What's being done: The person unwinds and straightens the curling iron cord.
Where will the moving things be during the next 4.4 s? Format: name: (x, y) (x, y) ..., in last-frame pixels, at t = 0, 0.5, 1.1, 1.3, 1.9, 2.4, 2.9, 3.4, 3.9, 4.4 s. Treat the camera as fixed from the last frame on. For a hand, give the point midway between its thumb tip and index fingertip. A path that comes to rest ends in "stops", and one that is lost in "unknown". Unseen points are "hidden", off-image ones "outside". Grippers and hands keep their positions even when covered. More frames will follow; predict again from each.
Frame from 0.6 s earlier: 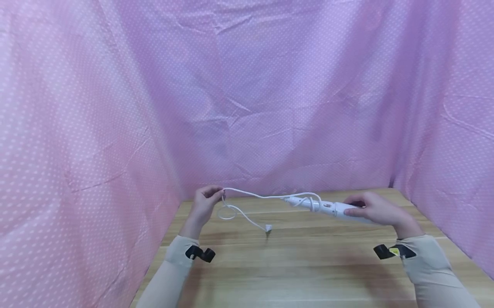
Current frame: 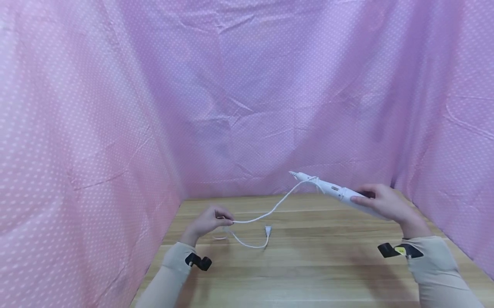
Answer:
white curling iron with cord: (339, 192) (340, 188) (342, 214) (341, 220) (341, 219) (352, 205) (354, 188) (348, 190) (343, 190) (340, 188)
left hand: (231, 225) (233, 235) (222, 214) (218, 207) (205, 191) (192, 192) (216, 220) (232, 232) (236, 223) (257, 205)
right hand: (352, 198) (354, 195) (357, 214) (356, 221) (356, 221) (365, 210) (369, 196) (364, 198) (359, 196) (354, 195)

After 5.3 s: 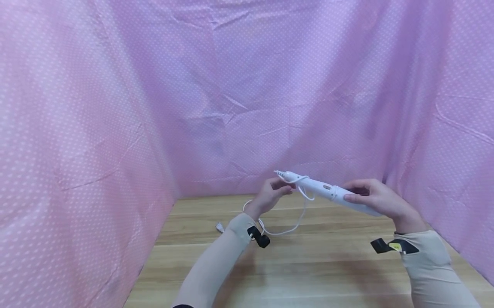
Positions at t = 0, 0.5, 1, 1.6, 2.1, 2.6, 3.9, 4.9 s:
white curling iron with cord: (330, 192) (329, 192) (329, 195) (329, 221) (331, 216) (333, 193) (348, 213) (361, 216)
left hand: (293, 188) (298, 186) (297, 187) (278, 172) (250, 166) (236, 187) (233, 193) (219, 209)
right hand: (343, 196) (341, 196) (340, 198) (344, 221) (343, 218) (346, 199) (364, 215) (375, 221)

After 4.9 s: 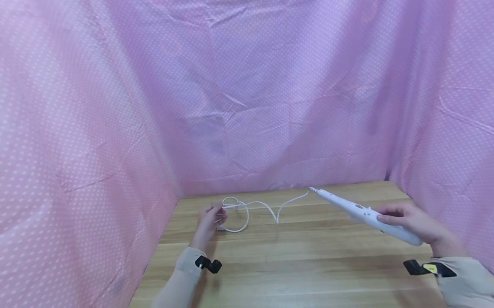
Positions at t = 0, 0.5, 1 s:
left hand: (221, 208) (226, 223) (221, 226)
right hand: (377, 217) (363, 221) (369, 225)

